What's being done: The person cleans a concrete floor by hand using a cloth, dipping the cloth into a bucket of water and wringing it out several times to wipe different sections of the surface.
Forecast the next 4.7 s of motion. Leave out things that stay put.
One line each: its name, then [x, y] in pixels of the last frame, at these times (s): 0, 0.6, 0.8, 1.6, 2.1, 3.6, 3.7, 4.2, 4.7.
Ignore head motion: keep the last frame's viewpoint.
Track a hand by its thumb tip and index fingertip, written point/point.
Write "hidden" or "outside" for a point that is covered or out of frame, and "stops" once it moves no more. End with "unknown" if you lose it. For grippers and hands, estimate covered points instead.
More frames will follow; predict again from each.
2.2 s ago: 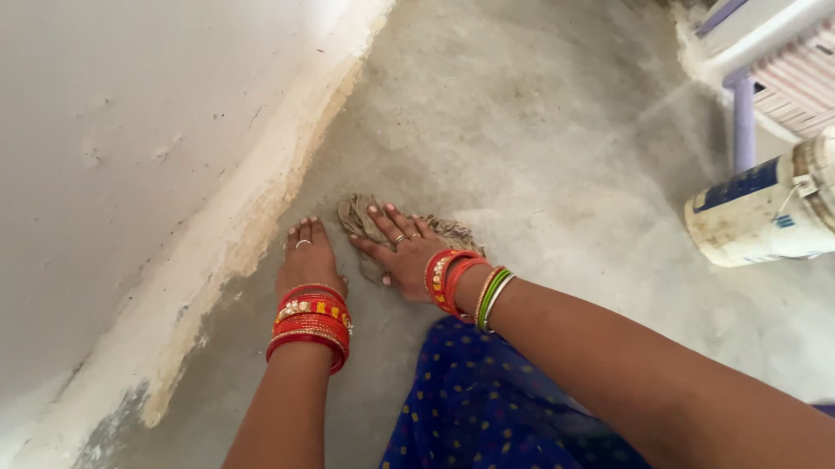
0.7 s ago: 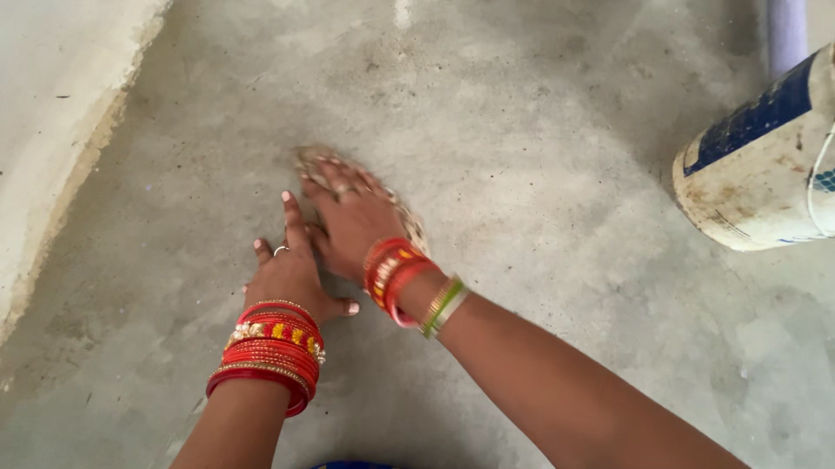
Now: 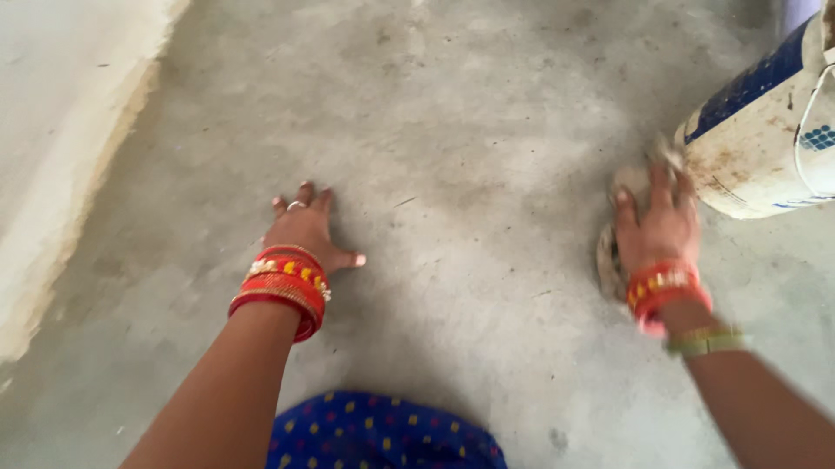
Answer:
grey-brown cleaning cloth: [633, 221] [254, 360] outside [235, 236] outside [332, 345] [296, 414] [396, 359] outside
left hand: [354, 265]/[323, 191] [141, 442]/[111, 396] outside outside outside outside/[172, 430] outside/[159, 437] [323, 373]/[309, 301] outside
right hand: [618, 191]/[662, 154] [233, 430]/[221, 363] outside [149, 242]/[185, 168] outside [313, 396]/[318, 339] [275, 449]/[264, 395] [438, 294]/[385, 292] outside

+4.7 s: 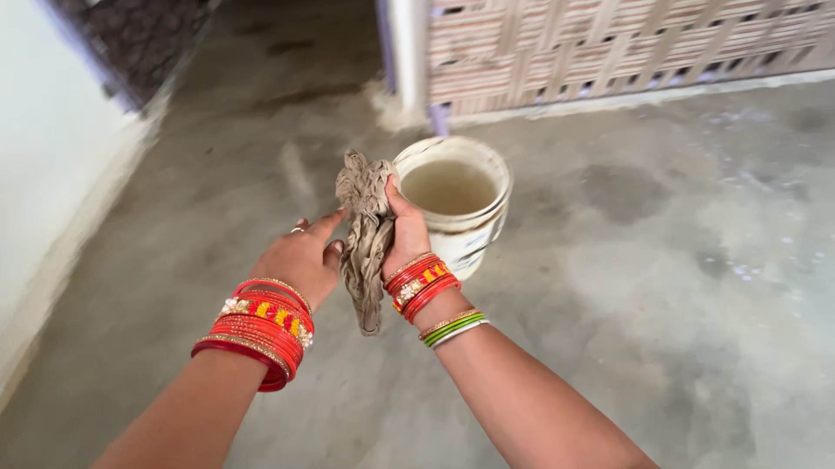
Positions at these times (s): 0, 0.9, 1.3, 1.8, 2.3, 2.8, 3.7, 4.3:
white plastic bucket: [451, 202] [440, 204] [424, 232] [411, 247] [419, 233] [426, 238] outside outside
left hand: [332, 247]/[338, 210] [407, 238]/[418, 205] [398, 270]/[398, 240] [392, 298]/[388, 275] [401, 284]/[391, 270] [425, 295]/[420, 267] outside outside
right hand: [392, 179]/[363, 181] [422, 222]/[430, 226] [404, 256]/[419, 265] [390, 279]/[403, 293] [400, 270]/[414, 284] [408, 255]/[423, 260] outside outside

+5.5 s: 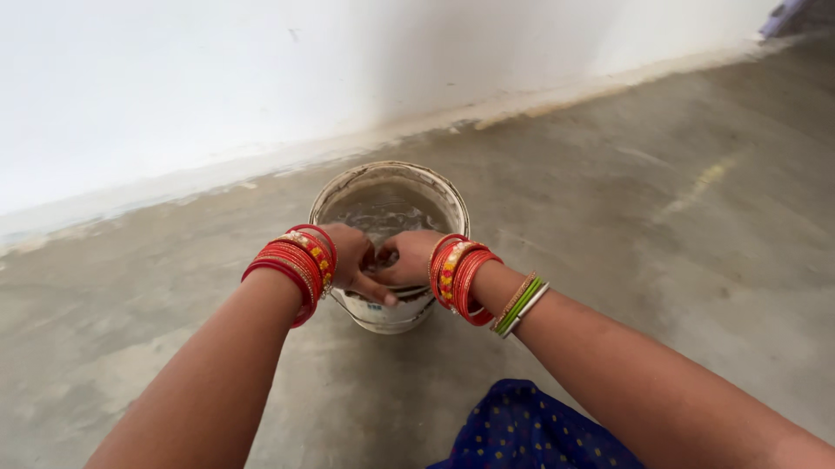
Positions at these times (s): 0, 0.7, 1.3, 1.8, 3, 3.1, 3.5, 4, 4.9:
grey-brown cleaning cloth: hidden [375, 217] [378, 246] [394, 162] [383, 178] [373, 175] [386, 185] [383, 211] [393, 177]
left hand: [389, 311]/[349, 281] [383, 269]/[374, 201] [373, 278]/[386, 215] [406, 245]/[399, 206] [416, 229]/[402, 180] [408, 209]/[402, 169] [408, 238]/[411, 208] [382, 210]/[372, 209] [412, 216]/[408, 199]
right hand: [371, 277]/[381, 261] [387, 211]/[383, 200] [389, 259]/[381, 243] [421, 113]/[414, 103] [408, 177]/[409, 157] [407, 193]/[400, 152] [394, 197]/[350, 200] [400, 220]/[393, 190] [398, 162]/[370, 148]

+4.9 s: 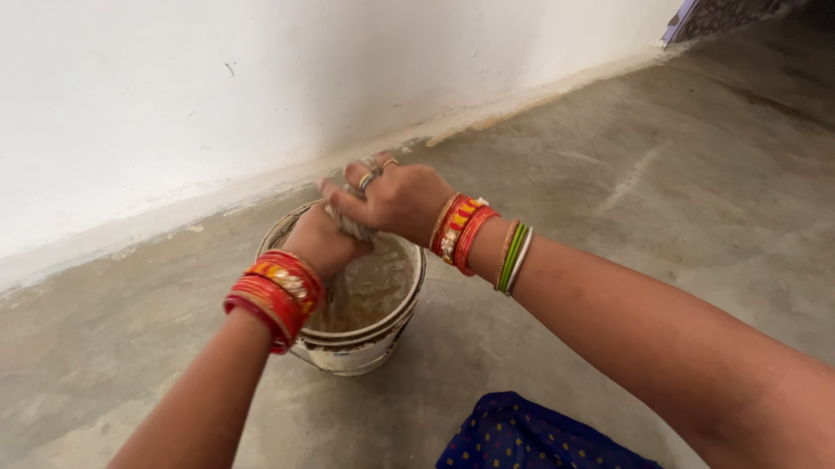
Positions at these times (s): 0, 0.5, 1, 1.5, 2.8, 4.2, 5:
grey-brown cleaning cloth: [350, 208] [357, 235] [355, 202] [361, 216] [489, 203] [645, 210] [679, 246]
left hand: [374, 245]/[368, 228] [341, 249]/[339, 228] [350, 213]/[334, 163] [298, 153]/[327, 173] [472, 201]/[477, 149] [663, 106]/[652, 91] [607, 231]/[579, 216]
right hand: [354, 194]/[323, 183] [380, 263]/[374, 236] [347, 244]/[367, 214] [347, 263]/[376, 197] [476, 244]/[527, 197] [635, 251]/[622, 222] [729, 275]/[720, 268]

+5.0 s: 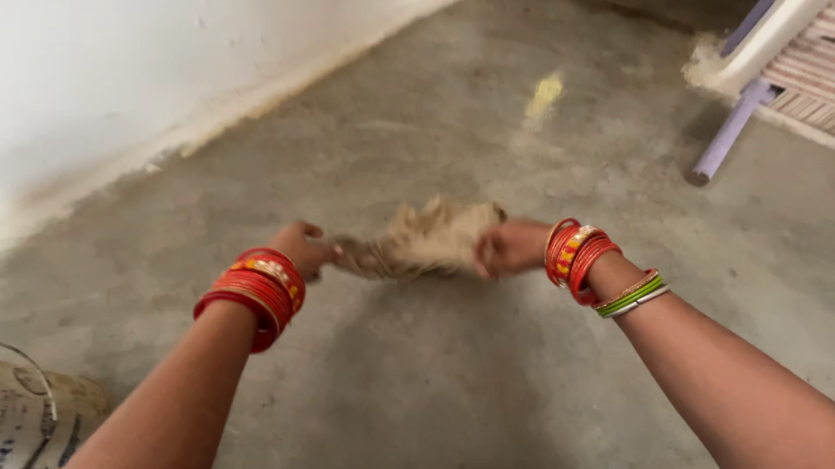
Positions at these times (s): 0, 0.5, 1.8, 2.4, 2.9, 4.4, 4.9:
grey-brown cleaning cloth: [424, 242] [452, 263] [638, 307] [312, 216] [533, 185] [254, 420] [590, 268]
left hand: [335, 245]/[310, 230] [258, 300]/[259, 279] [364, 303]/[344, 250] [364, 305]/[309, 232] [362, 311]/[332, 243] [223, 438]/[213, 402] [292, 447]/[274, 412]
right hand: [478, 268]/[474, 257] [409, 244]/[459, 218] [635, 301]/[651, 266] [304, 230]/[280, 202] [550, 186]/[551, 152] outside/[236, 432] [589, 282]/[595, 250]

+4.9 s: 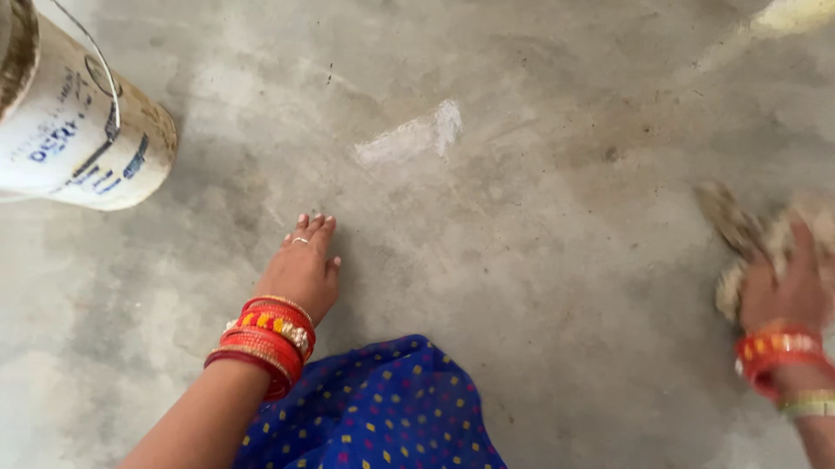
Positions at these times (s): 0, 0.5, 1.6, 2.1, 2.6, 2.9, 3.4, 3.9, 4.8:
grey-brown cleaning cloth: [770, 248] [485, 223] [527, 191] [471, 100] [319, 223] [325, 230] [456, 235] outside outside
left hand: [328, 262]/[324, 224] [285, 277]/[279, 236] [276, 255]/[246, 190] [270, 267]/[227, 167] [272, 259]/[216, 160] [283, 268]/[232, 172] [364, 269]/[372, 207] [532, 283]/[544, 234] [834, 305]/outside
right hand: [754, 264]/[794, 229] [424, 258]/[463, 205] [542, 183]/[575, 153] [433, 112]/[485, 78] [317, 262]/[328, 216] [299, 259]/[331, 211] [469, 268]/[465, 237] outside outside

